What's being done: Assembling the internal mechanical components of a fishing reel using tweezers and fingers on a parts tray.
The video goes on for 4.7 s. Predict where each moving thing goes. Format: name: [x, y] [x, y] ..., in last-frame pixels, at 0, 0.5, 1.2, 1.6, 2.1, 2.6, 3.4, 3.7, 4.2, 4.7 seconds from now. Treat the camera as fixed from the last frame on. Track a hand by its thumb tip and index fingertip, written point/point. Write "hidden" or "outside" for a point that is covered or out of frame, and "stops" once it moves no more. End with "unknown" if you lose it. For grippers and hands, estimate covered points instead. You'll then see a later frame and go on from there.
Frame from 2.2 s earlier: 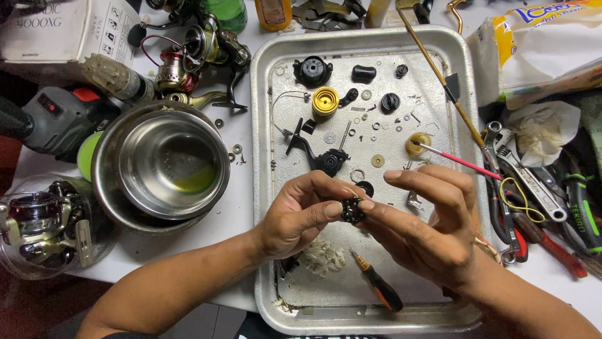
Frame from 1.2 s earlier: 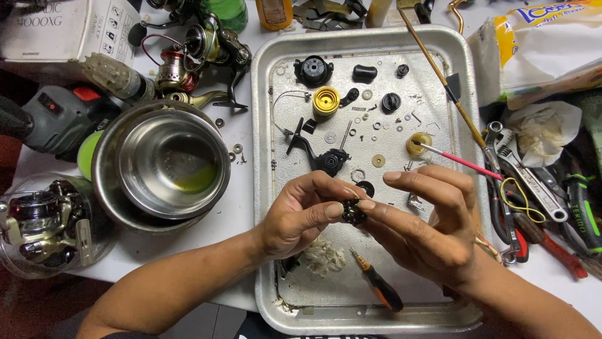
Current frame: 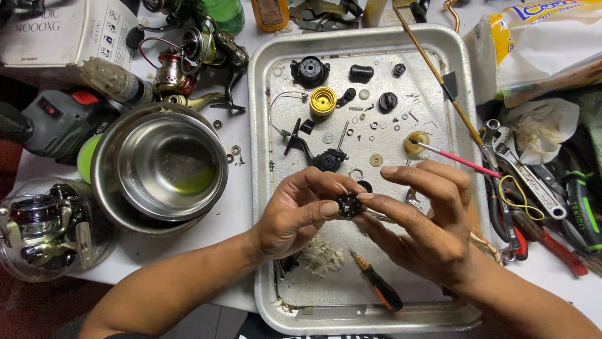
small round black roller clutch assembly: [349, 205] [350, 203] [351, 200] [351, 204] [351, 202] [354, 206] [356, 219] [358, 224] [353, 203] [352, 201]
left hand: [334, 208]/[337, 192] [339, 214]/[337, 189] [338, 212]/[335, 177] [340, 215]/[338, 179] [336, 211]/[340, 175] [337, 215]/[339, 170] [336, 212]/[359, 177] [342, 218]/[360, 185] [338, 210]/[348, 179] [340, 210]/[352, 184]
right hand: [358, 211]/[367, 197] [355, 211]/[364, 197] [356, 214]/[369, 193] [357, 210]/[362, 203] [358, 226]/[374, 195] [350, 219]/[364, 184] [359, 228]/[354, 200] [364, 234]/[353, 207] [359, 211]/[366, 196] [358, 209]/[360, 198]

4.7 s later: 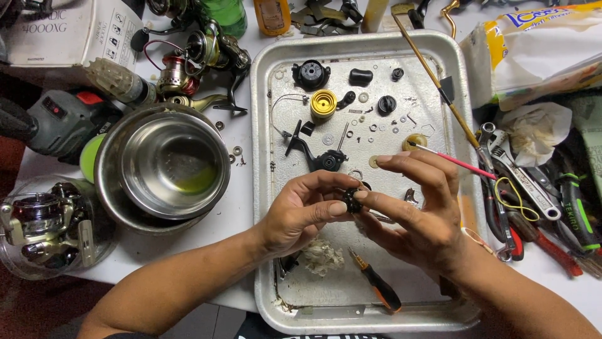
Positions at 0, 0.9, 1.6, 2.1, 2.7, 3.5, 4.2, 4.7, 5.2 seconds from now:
small round black roller clutch assembly: [353, 200] [354, 201] [355, 204] [355, 206] [353, 208] [352, 209] [353, 209] stops
left hand: [341, 208]/[352, 183] [341, 208]/[354, 183] [339, 210]/[350, 175] [339, 209]/[346, 190] [338, 210]/[344, 195] [337, 209]/[341, 198] [336, 209]/[341, 196] [336, 208]/[340, 196] [340, 217]/[347, 201]
right hand: [358, 207]/[361, 195] [361, 206]/[365, 194] [360, 215]/[360, 188] [359, 216]/[365, 192] [357, 219]/[369, 199] [359, 221]/[364, 196] [359, 222]/[366, 193] [376, 217]/[383, 186] [372, 214]/[372, 173]

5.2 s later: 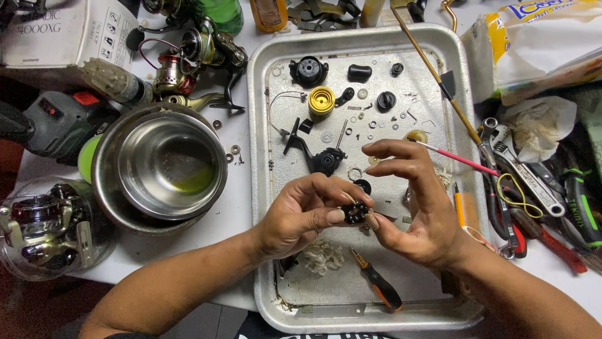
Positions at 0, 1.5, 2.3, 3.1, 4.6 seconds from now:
small round black roller clutch assembly: [355, 212] [355, 214] [347, 198] [344, 195] [356, 208]
left hand: [338, 217]/[345, 201] [338, 212]/[347, 200] [333, 203]/[334, 190] [330, 201]/[335, 183] [342, 207]/[346, 195]
right hand: [370, 214]/[370, 173] [380, 210]/[372, 170] [372, 216]/[360, 191] [373, 219]/[359, 191] [368, 204]/[358, 179]

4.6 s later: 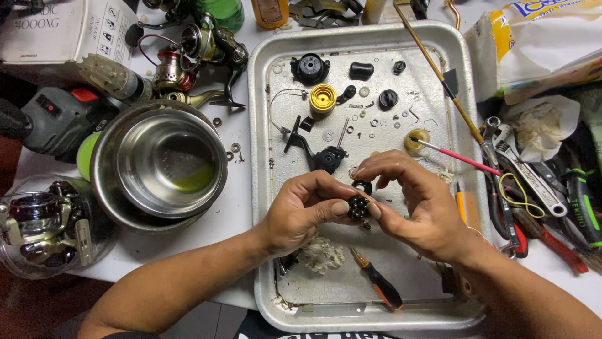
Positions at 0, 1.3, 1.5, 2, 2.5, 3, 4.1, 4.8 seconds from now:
left hand: [344, 206]/[348, 194] [345, 207]/[351, 193] [344, 202]/[350, 190] [345, 208]/[354, 195] [348, 214]/[358, 198] [348, 213]/[357, 199] [346, 211]/[354, 195] [351, 220]/[362, 201]
right hand: [370, 204]/[360, 178] [374, 204]/[354, 178] [372, 202]/[354, 177] [374, 212]/[349, 174] [374, 212]/[345, 176] [374, 213]/[344, 178] [374, 215]/[343, 173] [374, 217]/[343, 173]

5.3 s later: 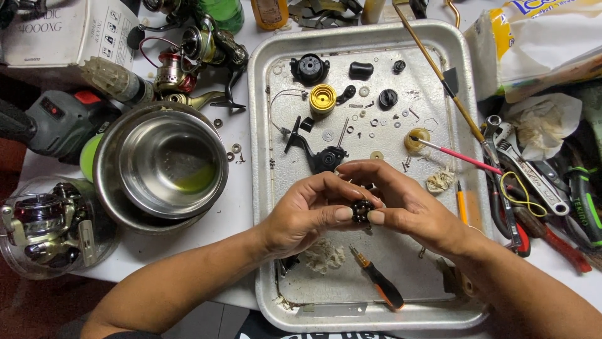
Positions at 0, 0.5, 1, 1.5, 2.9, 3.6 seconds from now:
left hand: [348, 214]/[358, 198] [339, 205]/[350, 192] [338, 210]/[349, 194] [341, 214]/[348, 189] [340, 212]/[349, 192] [336, 210]/[344, 195]
right hand: [372, 215]/[341, 171] [380, 207]/[361, 162] [364, 231]/[373, 192] [359, 221]/[366, 205] [356, 220]/[363, 204] [356, 225]/[370, 196]

